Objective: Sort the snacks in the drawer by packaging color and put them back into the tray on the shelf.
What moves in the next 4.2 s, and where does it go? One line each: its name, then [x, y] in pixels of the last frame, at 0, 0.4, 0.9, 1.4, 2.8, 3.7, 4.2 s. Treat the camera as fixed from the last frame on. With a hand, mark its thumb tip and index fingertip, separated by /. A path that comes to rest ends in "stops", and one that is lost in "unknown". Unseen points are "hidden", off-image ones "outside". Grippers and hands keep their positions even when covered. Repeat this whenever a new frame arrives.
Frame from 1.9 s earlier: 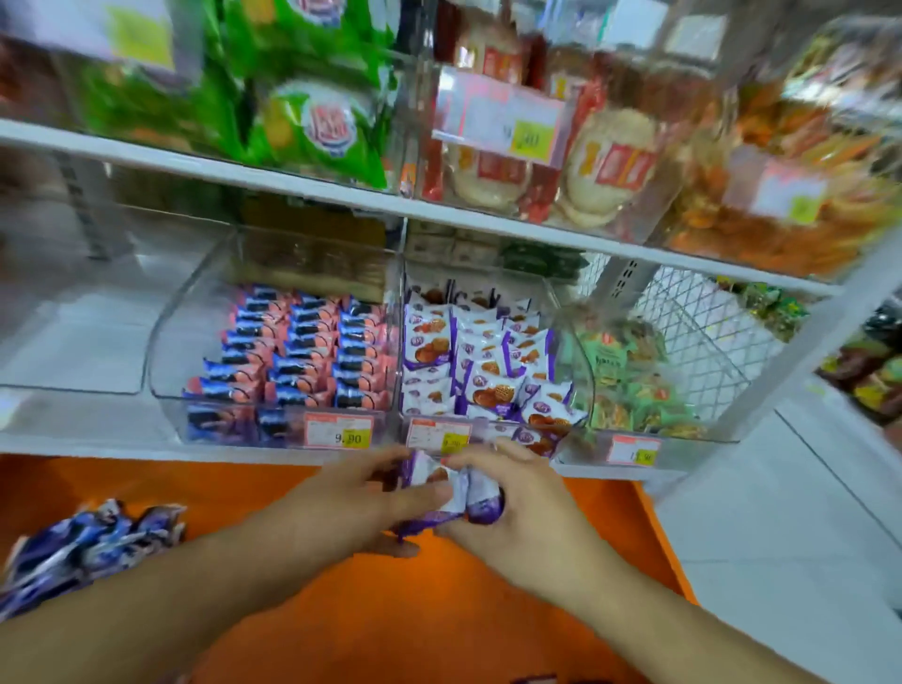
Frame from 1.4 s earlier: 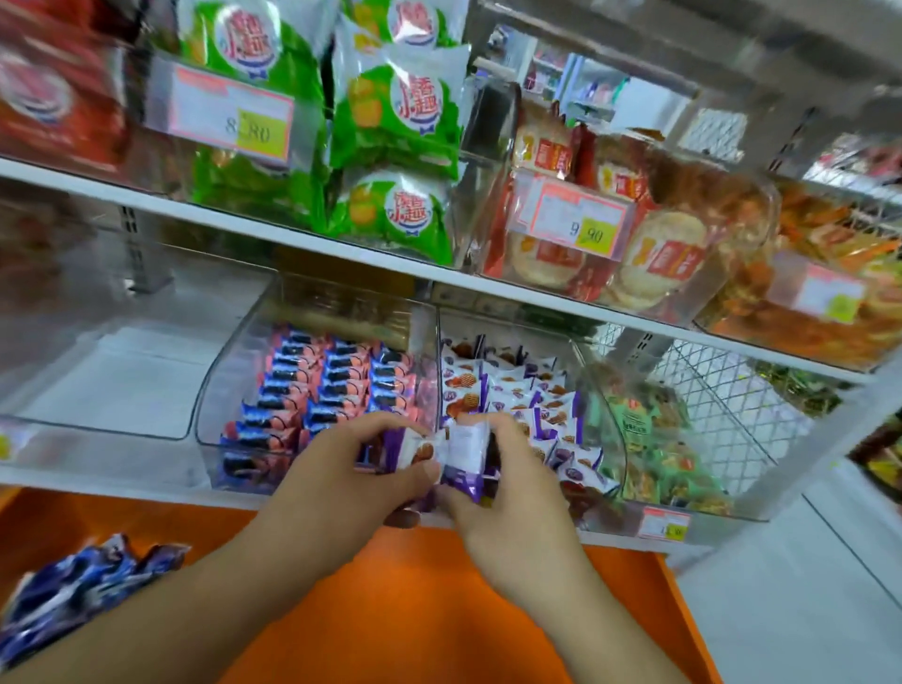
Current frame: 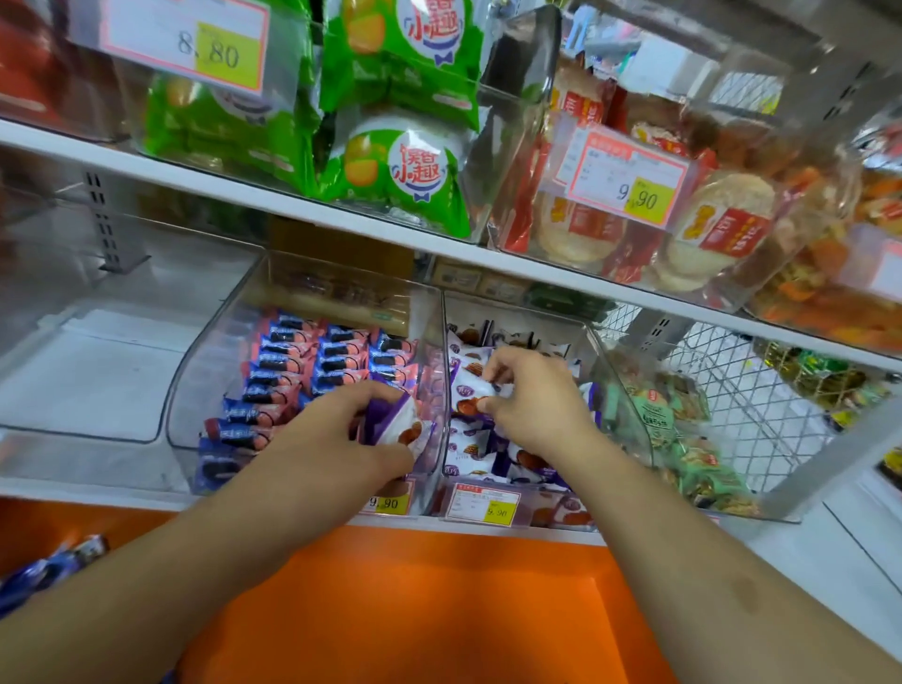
purple and white cookie packet: [402, 427] [406, 430] [456, 441] [474, 443] [472, 431] hidden hidden
purple and white cookie packet: hidden hidden [397, 418] [388, 461] [394, 424] [514, 430] [473, 450]
left hand: [415, 456]/[422, 410] [424, 452]/[428, 402] [462, 466]/[456, 411] [448, 446]/[441, 434] [415, 458]/[415, 379] [453, 448]/[468, 398] [440, 483]/[467, 408]
right hand: [478, 406]/[488, 387] [478, 407]/[470, 378] [474, 471]/[469, 445] [521, 477]/[492, 436] [486, 430]/[482, 411] [514, 443]/[539, 416] [478, 451]/[479, 430]

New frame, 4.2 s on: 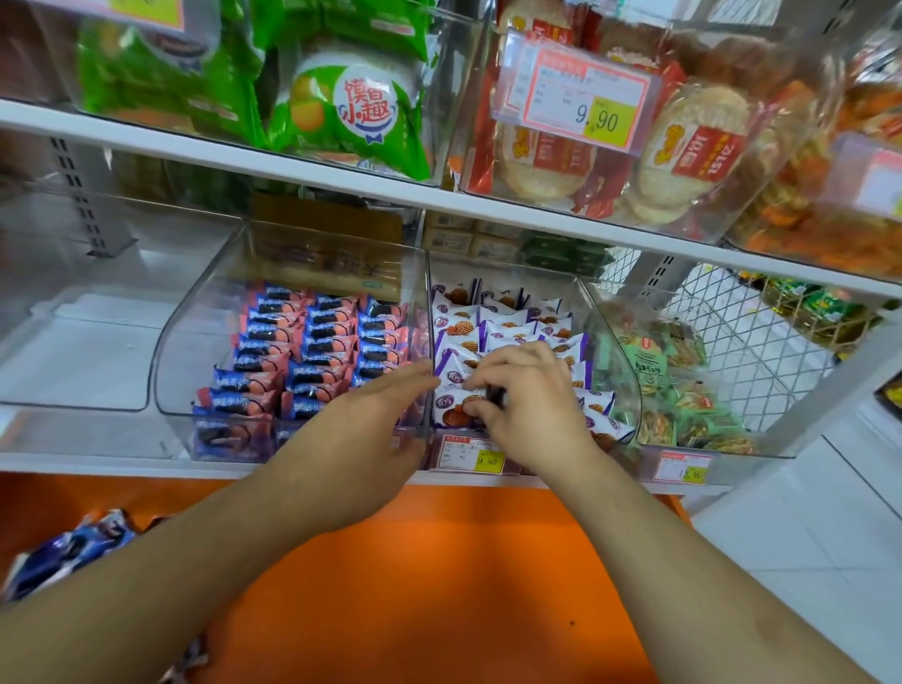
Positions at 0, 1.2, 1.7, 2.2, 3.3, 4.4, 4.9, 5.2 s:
purple and white cookie packet: hidden outside [526, 681] [500, 497] [491, 407] hidden hidden [487, 417]
purple and white cookie packet: hidden outside [487, 656] [433, 469] [397, 408] [482, 415] [500, 424] [564, 384]
purple and white cookie packet: hidden outside [449, 658] [386, 567] [364, 478] [416, 435] [475, 473] [457, 438]
left hand: [423, 432]/[446, 359] outside [466, 648]/[484, 605] [446, 492]/[428, 454] [419, 418]/[385, 376] [466, 467]/[450, 398] [490, 435]/[477, 392] [468, 444]/[463, 390]
right hand: [465, 404]/[465, 384] outside [504, 641]/[510, 643] [510, 504]/[497, 456] [499, 403]/[489, 392] [496, 413]/[492, 394] [509, 438]/[520, 404] [573, 391]/[575, 357]

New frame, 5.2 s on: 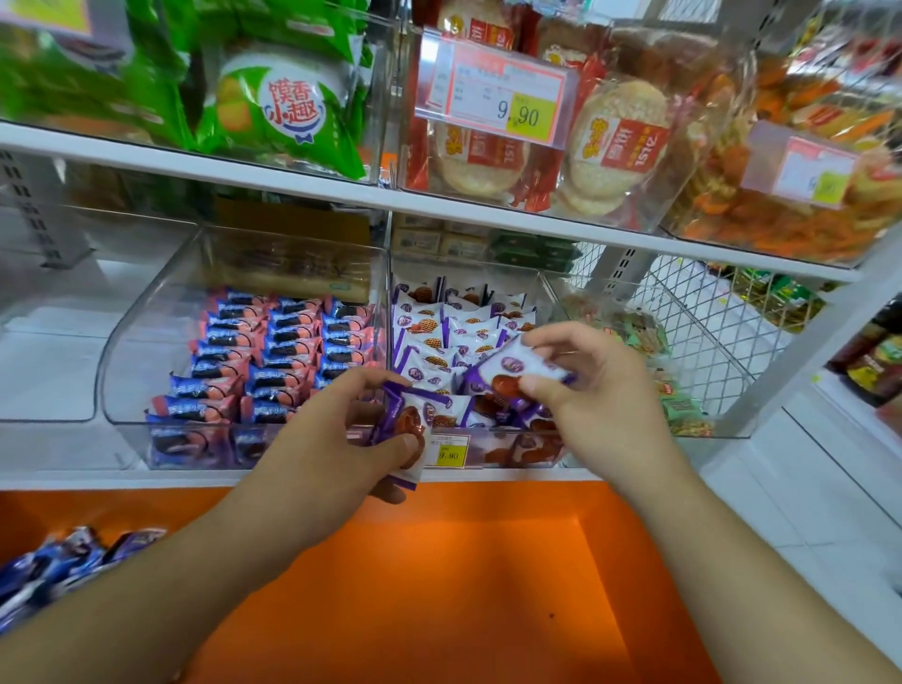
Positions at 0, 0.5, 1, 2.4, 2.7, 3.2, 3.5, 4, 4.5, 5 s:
purple and white cookie packet: [514, 375] [492, 411] [494, 411] hidden hidden hidden hidden hidden hidden hidden
purple and white cookie packet: [406, 433] [379, 441] [395, 424] [498, 411] [491, 414] [484, 413] [492, 417] stops
left hand: [419, 439]/[413, 385] [390, 443]/[384, 382] [418, 445]/[405, 398] [426, 449]/[445, 429] [436, 457]/[454, 392] [426, 466]/[449, 400] [427, 469]/[445, 408] [528, 453]/[541, 389] [515, 452]/[524, 399] [518, 457]/[532, 400]
right hand: [524, 382]/[524, 348] [501, 410]/[490, 385] [521, 378]/[504, 371] [514, 408]/[497, 381] [513, 409]/[495, 392] [517, 421]/[495, 403] [578, 408]/[557, 372] [556, 417]/[544, 406] [554, 411]/[544, 403] [568, 428]/[545, 416]

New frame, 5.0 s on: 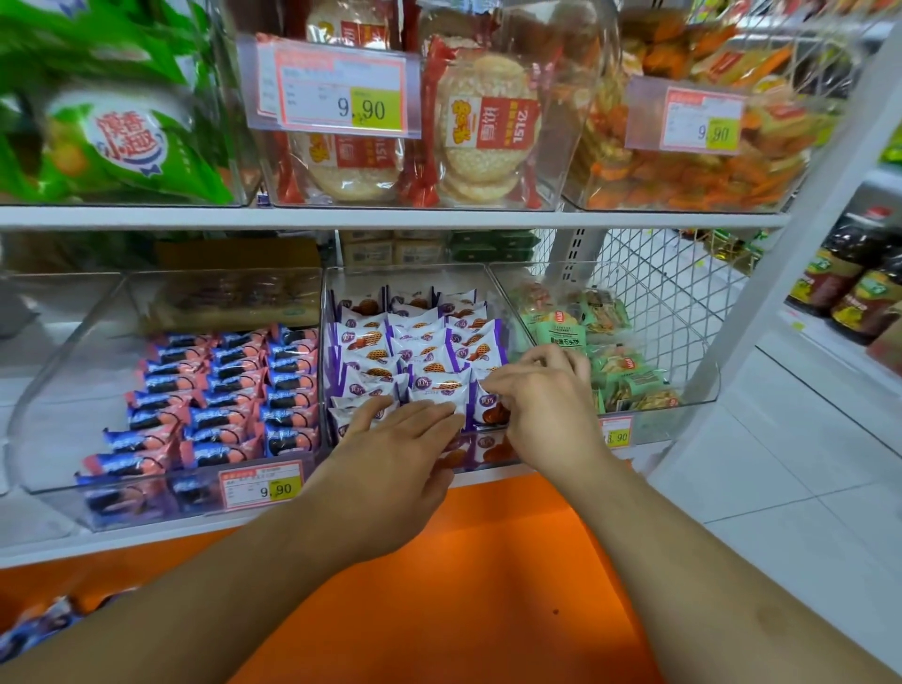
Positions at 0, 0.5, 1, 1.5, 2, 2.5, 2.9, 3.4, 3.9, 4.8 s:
blue sandwich cookie packet: hidden hidden hidden hidden hidden [102, 675] outside outside outside outside
left hand: [460, 461]/[470, 400] [394, 494]/[419, 422] outside outside outside/[39, 660] outside outside outside outside outside
right hand: [523, 421]/[496, 412] [513, 400]/[492, 365] [210, 639]/[191, 594] outside outside/[52, 652] outside/[26, 678] outside outside outside outside

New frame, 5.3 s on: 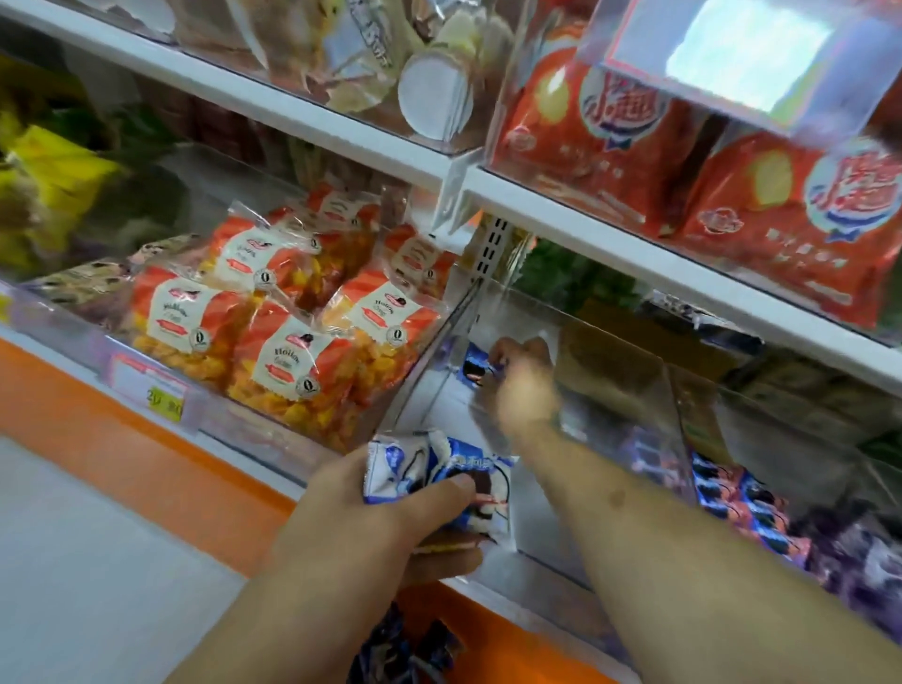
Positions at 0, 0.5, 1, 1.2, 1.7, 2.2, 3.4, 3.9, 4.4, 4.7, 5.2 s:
blue sandwich cookie packet: [472, 487] [473, 479] [509, 442] [534, 393] [526, 389] [521, 389] hidden hidden [527, 394] stops
blue sandwich cookie packet: [396, 468] [396, 463] [398, 464] [403, 464] [410, 470] [428, 466] [589, 432] [583, 422] stops
left hand: [477, 487]/[467, 464] [469, 482]/[463, 458] [470, 471]/[453, 449] [458, 475]/[451, 451] [463, 486]/[461, 474] [473, 508]/[474, 468] [573, 424]/[583, 414] [557, 418]/[573, 402] [627, 538]/[644, 523] outside outside
right hand: [500, 383]/[492, 369] [513, 386]/[495, 362] [529, 465]/[541, 434] [544, 409]/[556, 390] [543, 389]/[543, 380] [544, 401]/[532, 371] [703, 533]/[691, 440] [699, 535]/[685, 442] [694, 580]/[697, 497] outside outside

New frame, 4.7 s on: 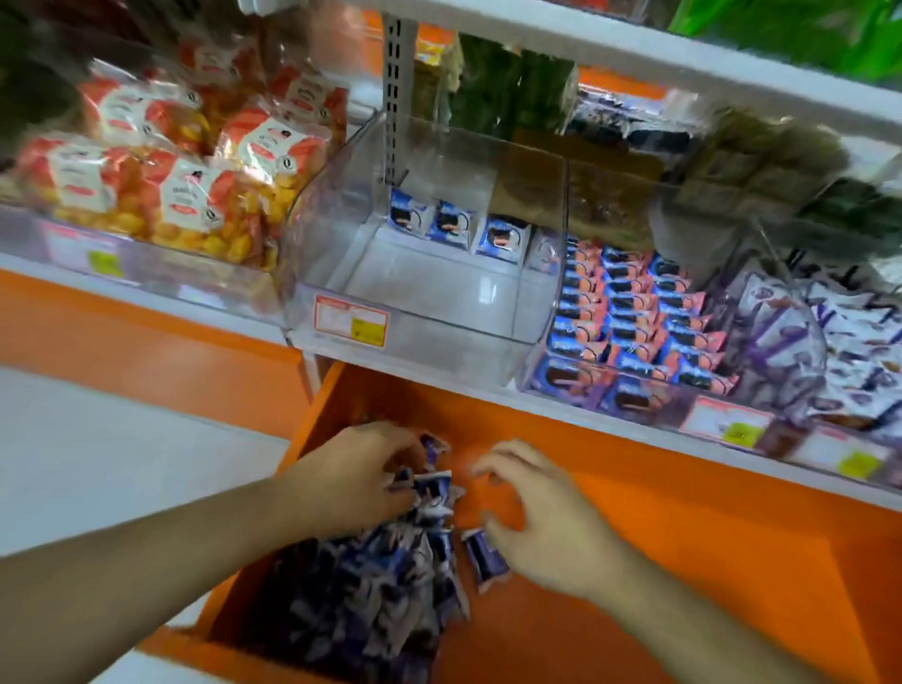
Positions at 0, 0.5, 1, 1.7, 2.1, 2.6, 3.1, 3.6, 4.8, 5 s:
blue sandwich cookie packet: hidden [432, 488] [472, 478] [478, 235] [399, 226] [395, 209] [381, 202] [364, 185] stops
blue sandwich cookie packet: hidden hidden [421, 434] [328, 272] [274, 243] [293, 239] [311, 236] [350, 219] [438, 224] [439, 226]
blue sandwich cookie packet: hidden hidden [397, 463] [323, 339] [262, 304] [280, 298] [296, 293] [311, 284] [327, 249] [325, 242]
left hand: [419, 487]/[430, 464] [404, 514]/[415, 491] [413, 444]/[416, 423] [332, 259]/[304, 223] [281, 228]/[253, 201] unknown
right hand: [488, 509]/[469, 479] [417, 512]/[427, 487] [465, 494]/[474, 448] [482, 248]/[495, 210] [411, 243]/[413, 222] [413, 217]/[406, 198] [416, 227]/[405, 203] [358, 235]/[336, 159] [443, 229]/[449, 211] [449, 233]/[453, 214]

